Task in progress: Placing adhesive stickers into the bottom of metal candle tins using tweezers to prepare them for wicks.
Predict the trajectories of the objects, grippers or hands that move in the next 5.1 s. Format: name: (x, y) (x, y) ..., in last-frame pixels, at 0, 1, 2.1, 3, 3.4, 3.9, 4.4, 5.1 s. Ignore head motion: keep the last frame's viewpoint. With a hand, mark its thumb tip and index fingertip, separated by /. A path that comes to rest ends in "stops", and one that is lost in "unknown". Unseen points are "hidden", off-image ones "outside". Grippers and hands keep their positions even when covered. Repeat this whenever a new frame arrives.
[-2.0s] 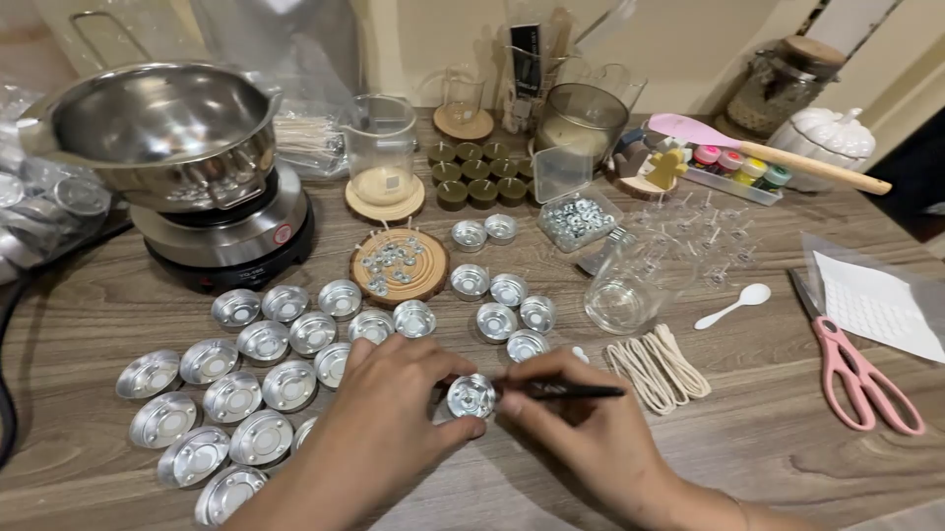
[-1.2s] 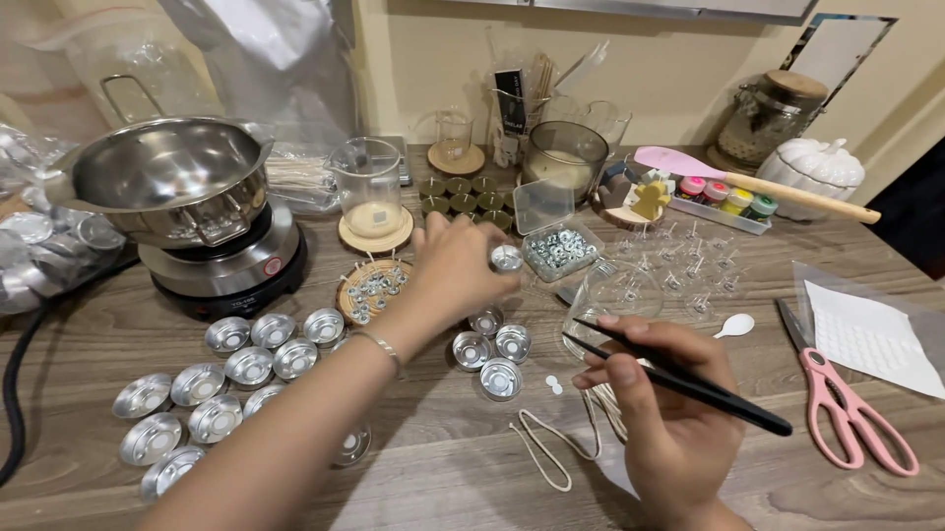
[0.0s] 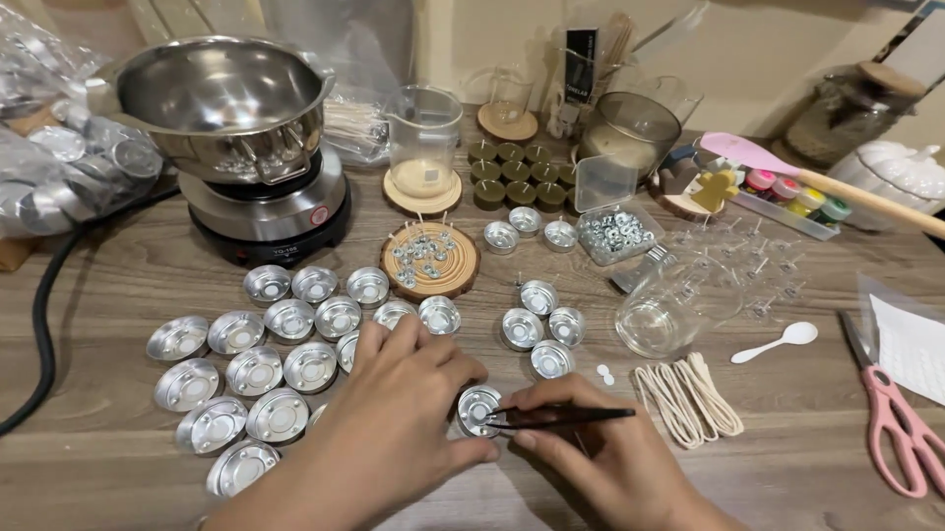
black tweezers: (561, 417) (550, 416) (689, 382) (691, 299) (565, 260) (590, 263) (564, 404) (559, 403)
short wick with metal base: hidden (518, 274) (518, 274) (518, 274) (518, 274) (512, 278) (483, 400) (479, 404)
right hand: (531, 440)/(522, 408) (516, 436)/(507, 404) (652, 398)/(651, 363) (643, 332)/(645, 304) (540, 280)/(541, 256) (548, 282)/(546, 263) (527, 420)/(526, 402) (523, 425)/(516, 389)

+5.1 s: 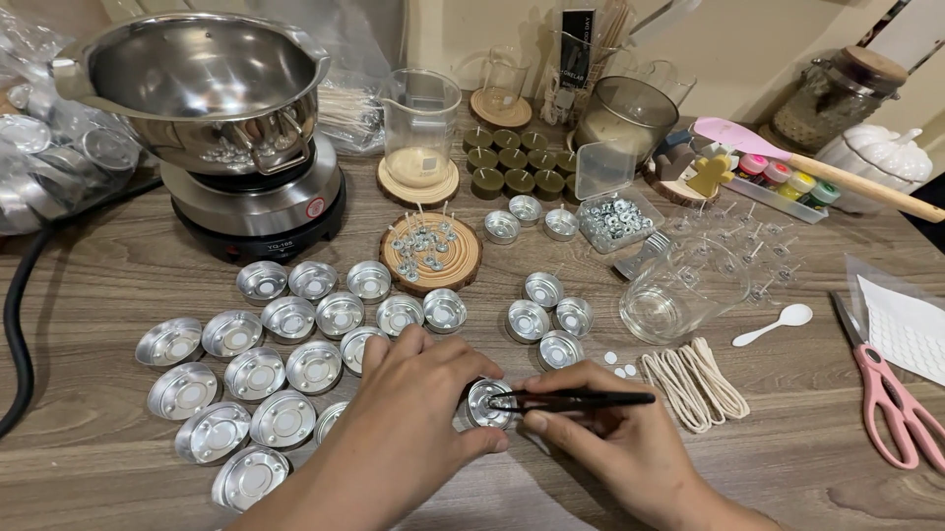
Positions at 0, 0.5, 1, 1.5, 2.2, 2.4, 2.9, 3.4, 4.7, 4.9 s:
black tweezers: (573, 400) (569, 405) (728, 346) (755, 343) (703, 332) (636, 358) (581, 410) (582, 405) (579, 404) (576, 418)
small metal candle tin: (490, 403) (490, 401) (500, 302) (538, 239) stops
small metal candle tin: (542, 291) (542, 291) (542, 291) (542, 291) (523, 375) (511, 396) stops
short wick with metal base: (492, 403) (491, 403) (499, 303) (538, 240) stops
left hand: (500, 450)/(491, 377) (502, 451)/(492, 378) (508, 339)/(508, 269) (529, 269)/(556, 207) (513, 342)/(510, 343) (504, 375)/(501, 367) (518, 444)/(515, 369) stops
right hand: (538, 423)/(529, 386) (532, 429)/(526, 400) (671, 350)/(682, 309) (689, 340)/(706, 302) (650, 342)/(659, 301) (592, 384)/(591, 343) (548, 432)/(546, 404) (550, 426)/(546, 397) (543, 424)/(539, 398) (543, 435)/(539, 406)

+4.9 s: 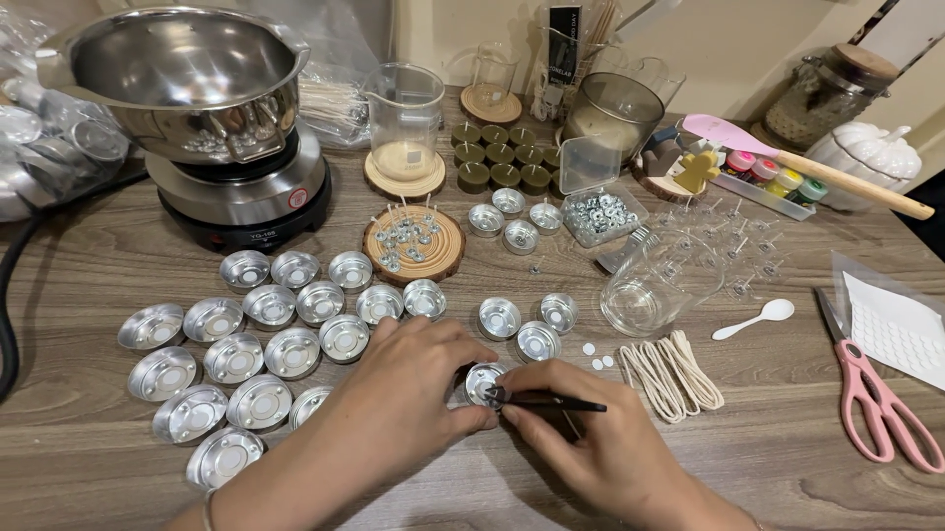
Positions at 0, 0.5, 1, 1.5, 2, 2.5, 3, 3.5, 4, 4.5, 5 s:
black tweezers: (546, 400) (633, 363) (676, 366) (619, 274) (594, 260) (581, 377) (567, 388) (564, 394) (560, 395) (685, 338) (688, 334)
small metal candle tin: (484, 385) (488, 382) (488, 380) (493, 383) (491, 384) (488, 383) (486, 383) (486, 381) (491, 379) (495, 248) (498, 246)
short wick with metal base: (536, 268) (536, 268) (536, 268) (536, 268) (541, 262) (495, 379) (489, 384) (487, 384) (491, 383) (495, 250) (498, 248)
left hand: (484, 425)/(491, 353) (483, 425)/(484, 359) (492, 422)/(486, 359) (493, 422)/(486, 355) (497, 426)/(495, 356) (490, 429)/(494, 355) (489, 428)/(494, 355) (488, 425)/(491, 356) (489, 423)/(490, 358) (497, 272)/(483, 238) (492, 321)/(497, 275)
right hand: (513, 416)/(510, 388) (586, 375)/(582, 347) (643, 382)/(634, 349) (587, 283)/(601, 262) (565, 267)/(570, 257) (543, 390)/(543, 368) (531, 401)/(531, 383) (529, 408)/(532, 382) (526, 412)/(532, 385) (637, 336)/(652, 308) (635, 338)/(648, 305)

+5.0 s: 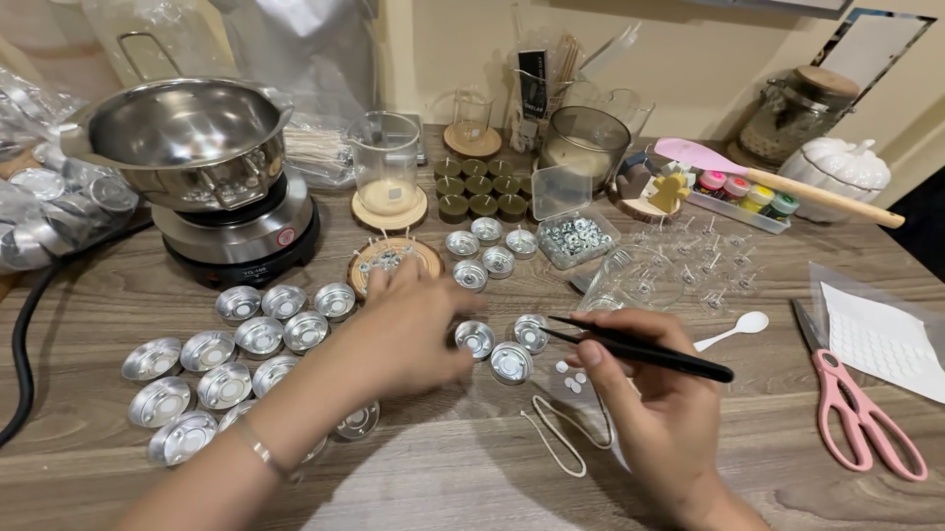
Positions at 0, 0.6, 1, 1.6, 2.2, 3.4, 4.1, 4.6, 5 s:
black tweezers: (639, 348) (521, 422) (521, 424) (645, 368) (631, 358) (444, 256) (543, 405) (537, 408) (533, 409)
small metal candle tin: (472, 339) (462, 422) (462, 421) (466, 418) (464, 416) (450, 407) stops
short wick with metal base: hidden hidden hidden hidden hidden (390, 275) (462, 404) (461, 408) (458, 411)
left hand: (467, 344)/(474, 300) (464, 467)/(460, 397) (461, 469)/(454, 396) (465, 463)/(459, 399) (464, 458)/(460, 399) (450, 448)/(443, 386) (452, 452)/(441, 386) stops
right hand: (590, 354)/(603, 322) (494, 446)/(494, 421) (492, 443)/(494, 419) (603, 376)/(609, 353) (600, 368)/(604, 342) (413, 270)/(424, 261) (516, 416)/(517, 399) (508, 420)/(507, 407) (503, 420)/(504, 408)

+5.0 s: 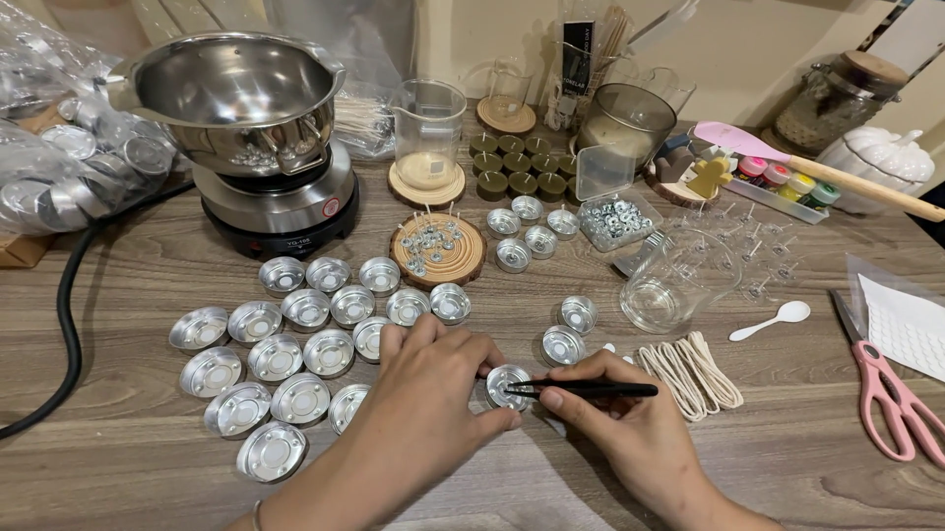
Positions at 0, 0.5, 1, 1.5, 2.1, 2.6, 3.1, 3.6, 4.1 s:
black tweezers: (582, 389) (583, 393) (618, 378) (708, 334) (727, 338) (577, 295) (555, 366) (541, 374) (540, 372)
small metal candle tin: (509, 388) (509, 385) (511, 379) (550, 265) stops
small metal candle tin: (576, 314) (576, 314) (576, 314) (576, 314) (584, 299) (490, 379) (479, 374) stops
short wick with metal base: (508, 389) (510, 387) (511, 381) (551, 267) hidden hidden (554, 267) stops
left hand: (515, 430)/(497, 365) (517, 426)/(497, 362) (515, 412)/(496, 354) (544, 291)/(548, 249) (563, 287)/(550, 285) (499, 356)/(473, 350) (496, 427)/(489, 351) stops
right hand: (551, 400)/(550, 387) (549, 404)/(548, 388) (580, 385)/(575, 365) (674, 325)/(677, 307) (698, 326)/(696, 309) (548, 306)/(549, 292) (523, 390)/(522, 374) (508, 394)/(509, 372) (508, 394)/(507, 372)

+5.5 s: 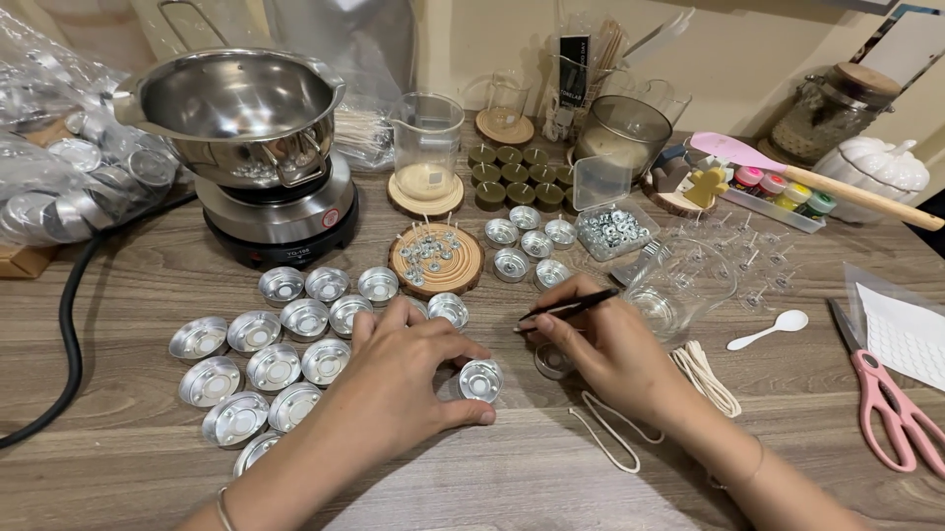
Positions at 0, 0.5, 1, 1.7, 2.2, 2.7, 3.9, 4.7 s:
black tweezers: (569, 308) (572, 272) (488, 234) (551, 382) (550, 385) (554, 380) (549, 399) (640, 318)
small metal candle tin: (480, 381) (479, 377) (473, 377) (478, 382) (479, 383) (481, 382) (484, 381) (513, 300)
short wick with metal base: hidden hidden (440, 249) (479, 383) (480, 384) (483, 382) (484, 384) (513, 301)
left hand: (498, 434)/(485, 355) (492, 429)/(483, 353) (488, 430)/(477, 355) (490, 434)/(479, 355) (492, 435)/(484, 355) (494, 434)/(483, 358) (496, 429)/(486, 355) (518, 325)/(505, 257)
right hand: (542, 317)/(544, 310) (539, 291)/(538, 281) (461, 238)/(472, 236) (521, 395)/(523, 379) (518, 397)/(522, 380) (521, 392)/(525, 378) (514, 407)/(517, 390) (610, 317)/(607, 302)

